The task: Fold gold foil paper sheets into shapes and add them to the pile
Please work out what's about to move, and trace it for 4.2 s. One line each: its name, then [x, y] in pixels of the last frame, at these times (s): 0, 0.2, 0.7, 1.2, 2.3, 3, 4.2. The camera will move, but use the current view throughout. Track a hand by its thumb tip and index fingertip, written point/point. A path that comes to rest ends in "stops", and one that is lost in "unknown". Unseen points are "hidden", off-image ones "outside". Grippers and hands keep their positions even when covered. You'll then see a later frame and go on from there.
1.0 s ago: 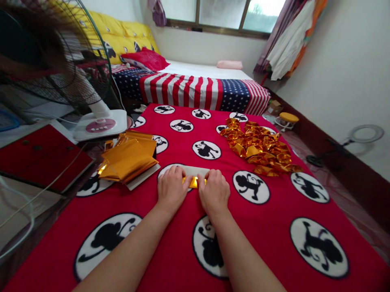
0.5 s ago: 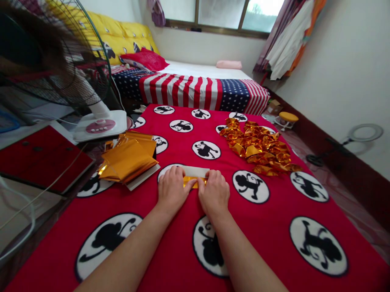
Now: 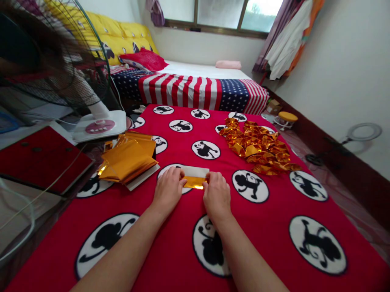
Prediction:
left hand: [185, 180]/[184, 178] [188, 180]/[184, 178] [191, 185]/[184, 179] [180, 185]/[184, 177] [190, 175]/[184, 178] [185, 174]/[182, 170] [193, 185]/[202, 181]
right hand: [205, 182]/[206, 178] [202, 182]/[207, 178] [199, 185]/[206, 177] [210, 187]/[208, 178] [201, 176]/[208, 176] [210, 170]/[214, 164] [217, 177]/[214, 171]

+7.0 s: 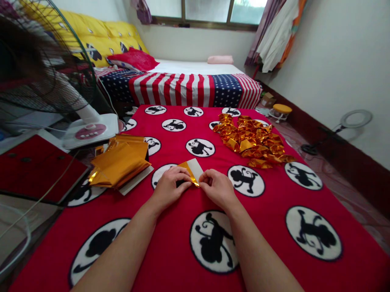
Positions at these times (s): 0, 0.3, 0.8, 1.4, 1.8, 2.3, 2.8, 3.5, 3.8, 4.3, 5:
left hand: [192, 183]/[193, 184] [191, 182]/[193, 183] [191, 180]/[191, 183] [191, 179]/[190, 184] [191, 179]/[188, 183] [191, 179]/[188, 183] [191, 179]/[188, 184] [191, 179]/[188, 184] [190, 178]/[186, 181] stops
right hand: [203, 184]/[200, 183] [203, 185]/[201, 184] [203, 185]/[201, 183] [203, 184]/[201, 183] [203, 184]/[201, 183] [203, 184]/[201, 183] [205, 184]/[201, 182] [197, 183]/[201, 183] [197, 184]/[201, 183] [198, 184]/[196, 181] [202, 178]/[203, 172]

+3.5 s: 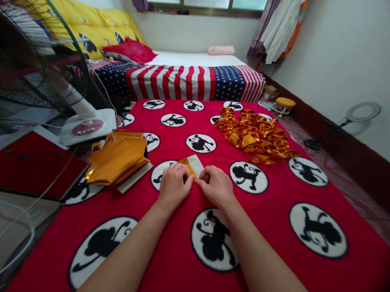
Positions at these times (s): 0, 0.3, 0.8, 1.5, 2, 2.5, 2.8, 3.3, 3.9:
gold foil paper sheet with white backing: [193, 167] [193, 167] [193, 167] [194, 168] [196, 169] [196, 165] [197, 163] [196, 166] [194, 182]
left hand: [192, 176]/[188, 180] [191, 175]/[187, 177] [189, 175]/[187, 176] [191, 175]/[186, 177] [191, 175]/[185, 162] [192, 175]/[184, 160] [190, 169]/[186, 165] [185, 167]/[185, 173] [188, 175]/[188, 178]
right hand: [198, 180]/[202, 180] [198, 181]/[202, 180] [199, 181]/[197, 178] [203, 175]/[204, 168] [198, 175]/[202, 176] [199, 176]/[200, 178] [193, 173]/[194, 168] [189, 175]/[191, 170] [199, 167]/[199, 168]

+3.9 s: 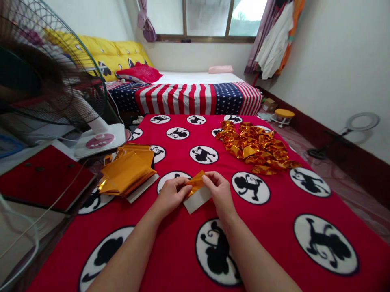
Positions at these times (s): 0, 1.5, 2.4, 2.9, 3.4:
gold foil paper sheet with white backing: [197, 192] [184, 194] [184, 195] [199, 187] [201, 193]
left hand: [192, 186]/[192, 188] [182, 182]/[179, 182] [184, 185]/[186, 187] [183, 186]/[186, 183] [185, 187]/[190, 188]
right hand: [203, 177]/[203, 179] [196, 198]/[191, 197] [197, 198]/[191, 198] [215, 177]/[209, 174] [210, 180]/[205, 173]

